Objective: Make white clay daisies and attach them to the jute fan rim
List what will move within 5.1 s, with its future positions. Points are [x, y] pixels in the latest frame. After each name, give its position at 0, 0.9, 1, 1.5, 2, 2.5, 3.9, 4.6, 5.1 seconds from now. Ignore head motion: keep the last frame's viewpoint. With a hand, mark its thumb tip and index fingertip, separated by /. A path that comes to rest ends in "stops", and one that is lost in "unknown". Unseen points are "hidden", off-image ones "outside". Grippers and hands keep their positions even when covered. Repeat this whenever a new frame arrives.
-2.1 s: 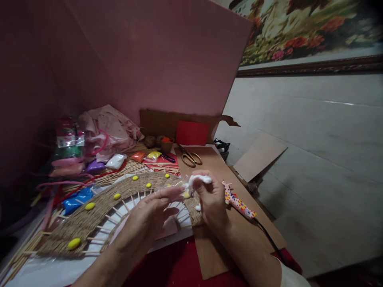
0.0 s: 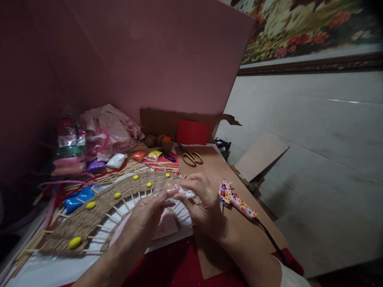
white clay lump: [188, 193] [189, 191] [198, 184] [211, 179] [195, 187] [214, 181] [217, 179] [213, 183] [198, 192]
left hand: [168, 192]/[180, 189] [167, 189]/[181, 186] [166, 189]/[182, 186] [166, 187]/[181, 185] [165, 187]/[181, 188] [164, 186]/[179, 187] [163, 189]/[180, 189] [164, 196]/[177, 201] [160, 188]/[171, 188]
right hand: [179, 191]/[180, 185] [184, 187]/[184, 185] [189, 182]/[189, 182] [197, 179]/[197, 177] [188, 182]/[189, 182] [198, 182]/[198, 180] [202, 177]/[204, 177] [198, 180]/[199, 180] [192, 187]/[192, 188]

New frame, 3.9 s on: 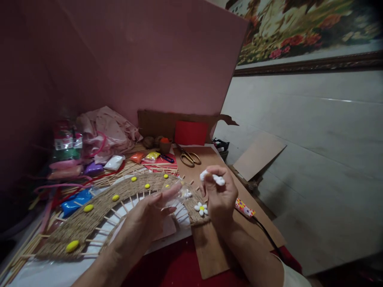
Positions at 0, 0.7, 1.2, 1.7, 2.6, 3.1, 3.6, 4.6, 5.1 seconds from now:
white clay lump: [214, 179] [210, 183] [195, 193] [214, 181] [196, 191] [199, 197] [207, 184] [188, 192] [189, 200]
clear plastic clay wrapper: [175, 190] [172, 197] [174, 189] [172, 184] [174, 188] [175, 188] [171, 183] [170, 201] [171, 195]
left hand: [160, 191]/[177, 189] [161, 197]/[174, 202] [158, 189]/[169, 189] [155, 186]/[166, 187] [161, 189]/[178, 190] [159, 189]/[176, 188] [155, 185]/[167, 184] [166, 195]/[169, 202] [164, 191]/[165, 193]
right hand: [199, 177]/[200, 178] [195, 180]/[196, 181] [189, 188]/[189, 188] [202, 180]/[203, 180] [189, 186]/[189, 186] [186, 191]/[185, 191] [193, 182]/[193, 183] [181, 193]/[181, 193] [183, 194]/[182, 193]

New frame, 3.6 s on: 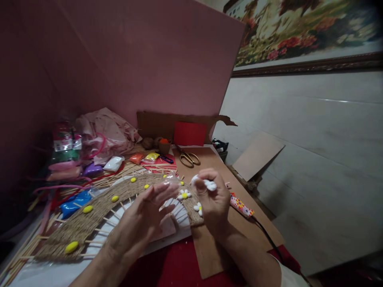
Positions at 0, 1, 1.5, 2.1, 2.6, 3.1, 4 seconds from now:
white clay lump: [207, 184] [188, 192] [189, 200] [192, 185] [200, 181] hidden hidden
clear plastic clay wrapper: [171, 183] [170, 201] [171, 195] [164, 199] [184, 176] hidden hidden
left hand: [155, 185]/[168, 184] [167, 195]/[169, 202] [165, 191]/[165, 193] [158, 188]/[158, 193] [150, 188]/[156, 187] [153, 188]/[157, 187] [116, 163]/[114, 196]
right hand: [193, 182]/[193, 183] [182, 192]/[181, 192] [183, 194]/[182, 193] [191, 177]/[187, 182] [189, 174]/[189, 179] unknown

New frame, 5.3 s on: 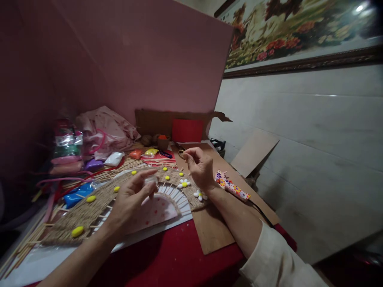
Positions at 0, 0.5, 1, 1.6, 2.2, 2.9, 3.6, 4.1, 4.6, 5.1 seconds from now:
left hand: [157, 181]/[157, 174] [155, 179]/[153, 185] [158, 184]/[157, 189] [158, 185]/[158, 190] [161, 191]/[169, 188] [180, 198]/[181, 186] [174, 183]/[182, 179] [177, 185]/[182, 180] [176, 186]/[181, 181] [182, 192]/[179, 192]
right hand: [185, 153]/[185, 156] [182, 165]/[179, 163] [179, 186]/[172, 179] [179, 185]/[172, 182] [183, 165]/[180, 166] [192, 157]/[189, 162] stops

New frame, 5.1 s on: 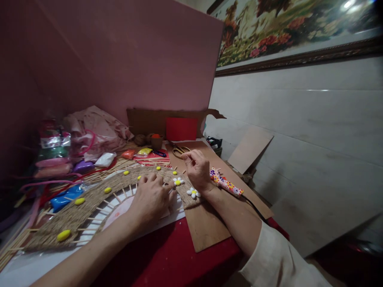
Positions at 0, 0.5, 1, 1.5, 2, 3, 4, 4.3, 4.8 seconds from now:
white clay lump: hidden hidden [155, 177] [153, 184] [153, 185] [153, 186] [148, 197] stops
left hand: [174, 191]/[172, 191] [174, 192]/[173, 191] [163, 173]/[163, 172] [156, 179]/[155, 170] [159, 180]/[158, 181] [156, 183]/[148, 181] [158, 179]/[159, 192] [159, 180]/[156, 192] [161, 179]/[156, 197]
right hand: [184, 155]/[182, 160] [184, 155]/[182, 160] [180, 160]/[180, 159] [158, 188]/[156, 176] [159, 187]/[155, 180] [158, 190]/[161, 189] [157, 189]/[155, 185] [156, 191]/[155, 182] [157, 188]/[158, 185]

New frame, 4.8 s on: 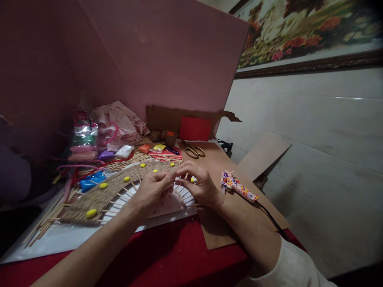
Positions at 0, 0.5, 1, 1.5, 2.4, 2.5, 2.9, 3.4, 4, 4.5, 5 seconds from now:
white clay lump: [165, 186] [163, 185] [165, 179] [163, 178] [164, 179] [164, 179] [165, 181] hidden hidden hidden hidden
small white clay petal: hidden [181, 172] [176, 179] [180, 175] [179, 176] stops
left hand: [181, 173]/[174, 190] [176, 175]/[177, 170] [176, 180]/[175, 168] [176, 180]/[174, 167] [179, 178]/[178, 172] [181, 177]/[180, 176] [180, 177]/[178, 178] [181, 178]/[177, 181] [179, 175]/[177, 182] stops
right hand: [175, 181]/[175, 178] [179, 177]/[179, 174] [178, 181]/[176, 178] [179, 178]/[177, 175] [182, 177]/[176, 173] [181, 178]/[175, 174] [179, 178]/[176, 175] [179, 178]/[175, 177] stops

